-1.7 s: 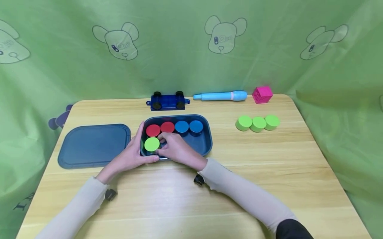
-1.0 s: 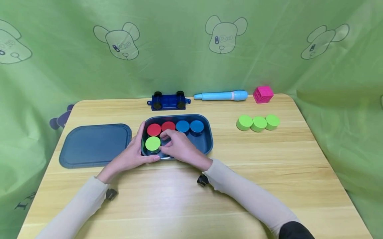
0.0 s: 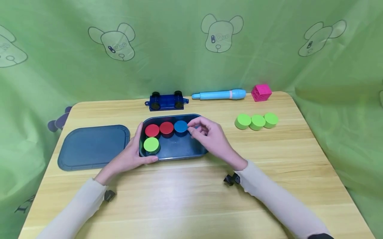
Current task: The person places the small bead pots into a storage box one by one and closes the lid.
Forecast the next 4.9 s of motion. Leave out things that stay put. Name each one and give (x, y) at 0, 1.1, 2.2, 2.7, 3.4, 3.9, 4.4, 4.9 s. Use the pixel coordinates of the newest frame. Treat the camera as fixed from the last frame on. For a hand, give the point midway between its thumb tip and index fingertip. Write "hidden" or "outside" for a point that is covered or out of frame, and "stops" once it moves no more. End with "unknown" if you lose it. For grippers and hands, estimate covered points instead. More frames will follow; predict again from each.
green bead pot: (271, 120) (271, 120) (271, 120) (273, 122) (275, 117) (250, 120) (219, 126) (191, 133)
right hand: (198, 128) (255, 117) (280, 119) (279, 121) (283, 116) (259, 118) (229, 126) (201, 134)

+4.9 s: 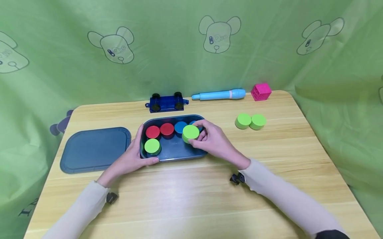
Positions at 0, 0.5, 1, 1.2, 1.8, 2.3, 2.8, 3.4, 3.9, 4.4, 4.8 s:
green bead pot: (191, 134) (174, 142) (169, 144) stops
right hand: (201, 134) (184, 141) (181, 143) (180, 143) (182, 139) (205, 128) (246, 114) (268, 115) (266, 119) (269, 121) (269, 120)

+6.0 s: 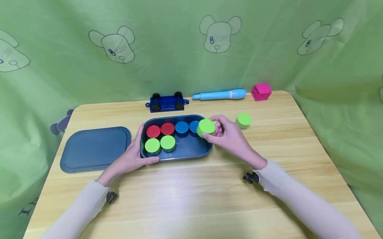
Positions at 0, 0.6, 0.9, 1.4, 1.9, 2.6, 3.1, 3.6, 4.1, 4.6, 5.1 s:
green bead pot: (206, 129) (184, 140) stops
green bead pot: (244, 121) (244, 121) (244, 121) (244, 121) (244, 121) (244, 121) (244, 121) (241, 121) (237, 120) (222, 123) (202, 133)
right hand: (215, 128) (194, 139) (195, 141) (194, 139) (199, 138) (233, 124) (255, 117) (251, 120) (246, 120) (232, 124) (212, 133)

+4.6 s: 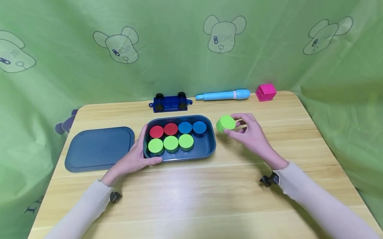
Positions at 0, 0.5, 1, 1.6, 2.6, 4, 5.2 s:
green bead pot: (226, 124) (205, 134) (202, 141) stops
dark blue storage box lid: (100, 149) (100, 149) (100, 149) (100, 149) (100, 149) (104, 147) (108, 137)
right hand: (236, 124) (215, 134) (212, 140) (211, 141) (215, 135) (215, 135) (216, 132)

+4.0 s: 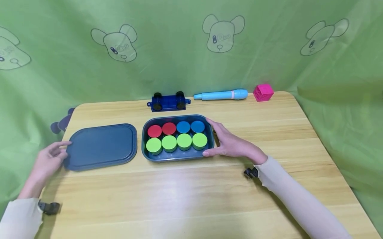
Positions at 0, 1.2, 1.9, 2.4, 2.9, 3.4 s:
dark blue storage box lid: (101, 146) (105, 136) (142, 128) (165, 124) (177, 123) (180, 128)
left hand: (84, 147) (82, 139) (118, 126) (140, 123) (150, 122) (149, 126)
right hand: (214, 134) (214, 131) (202, 117) (208, 118) (225, 115) (227, 121)

